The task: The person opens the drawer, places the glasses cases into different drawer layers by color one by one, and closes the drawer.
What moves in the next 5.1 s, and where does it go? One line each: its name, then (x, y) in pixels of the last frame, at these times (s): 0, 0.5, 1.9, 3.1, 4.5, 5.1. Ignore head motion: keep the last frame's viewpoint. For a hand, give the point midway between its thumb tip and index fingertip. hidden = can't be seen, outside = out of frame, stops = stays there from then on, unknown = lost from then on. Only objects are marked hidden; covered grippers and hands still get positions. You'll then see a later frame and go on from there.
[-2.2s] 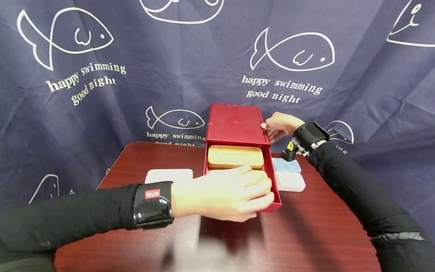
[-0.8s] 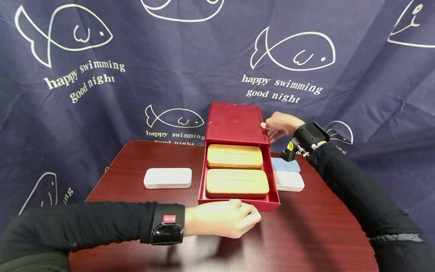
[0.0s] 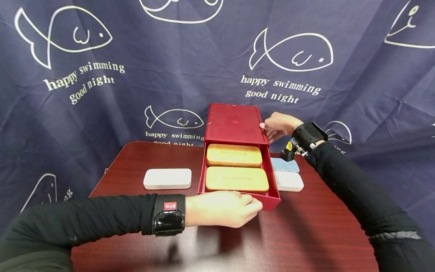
red drawer with blue knob: (238, 175) (237, 169) (237, 158) (236, 154) stops
left hand: (245, 205) (245, 191) (242, 164) (242, 157) (242, 156) (241, 164)

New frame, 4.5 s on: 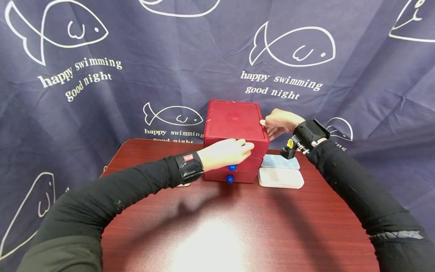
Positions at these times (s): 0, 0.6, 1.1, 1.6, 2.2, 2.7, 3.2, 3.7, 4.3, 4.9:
red drawer with blue knob: (232, 167) (232, 167) (232, 167) (232, 167) (248, 168) (247, 167) (246, 168) (234, 167) (233, 174) (232, 180)
left hand: (242, 153) (241, 162) (236, 172) (235, 169) (236, 168) (238, 165) (239, 171) (239, 180) (240, 193) (239, 206)

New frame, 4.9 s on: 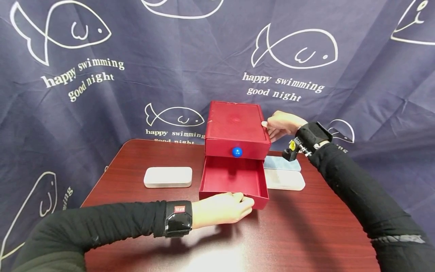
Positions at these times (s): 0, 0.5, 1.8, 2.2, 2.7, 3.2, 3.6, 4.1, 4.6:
left hand: (240, 208) (241, 220) (238, 223) (238, 225) (244, 211) (206, 167) (184, 167) (168, 176) (162, 182)

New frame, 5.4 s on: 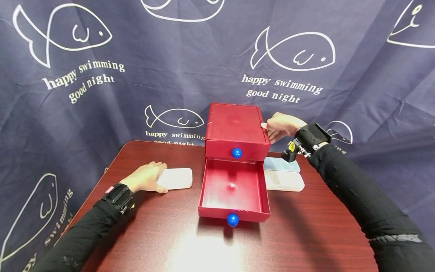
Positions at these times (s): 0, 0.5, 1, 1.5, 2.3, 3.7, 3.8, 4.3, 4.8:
white glasses case: (171, 179) (172, 179) (173, 179) (173, 167) (195, 167) (233, 180) (234, 179) (236, 182) (239, 179)
left hand: (162, 183) (162, 182) (164, 182) (161, 176) (183, 174) (223, 181) (223, 181) (228, 185) (227, 183)

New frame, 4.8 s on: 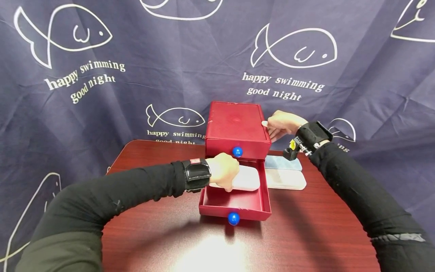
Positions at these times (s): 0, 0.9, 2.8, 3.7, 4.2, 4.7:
right hand: (261, 129) (261, 130) (261, 130) (263, 125) (275, 128) (282, 146)

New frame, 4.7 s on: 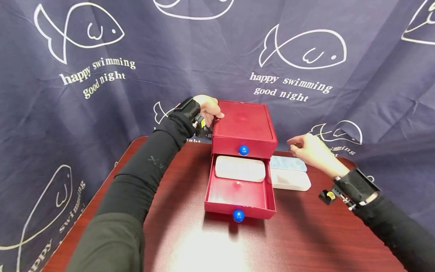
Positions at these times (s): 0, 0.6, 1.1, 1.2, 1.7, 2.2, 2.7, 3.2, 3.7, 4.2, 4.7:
white glasses case: (290, 180) (290, 180) (290, 180) (290, 180) (286, 179) (288, 183) (288, 184) (289, 183) (289, 183) (292, 180) (302, 172)
right hand: (289, 146) (286, 172) (288, 184) (288, 185) (289, 185) (290, 188) (289, 191) (288, 188) (287, 188) (291, 183) (303, 178)

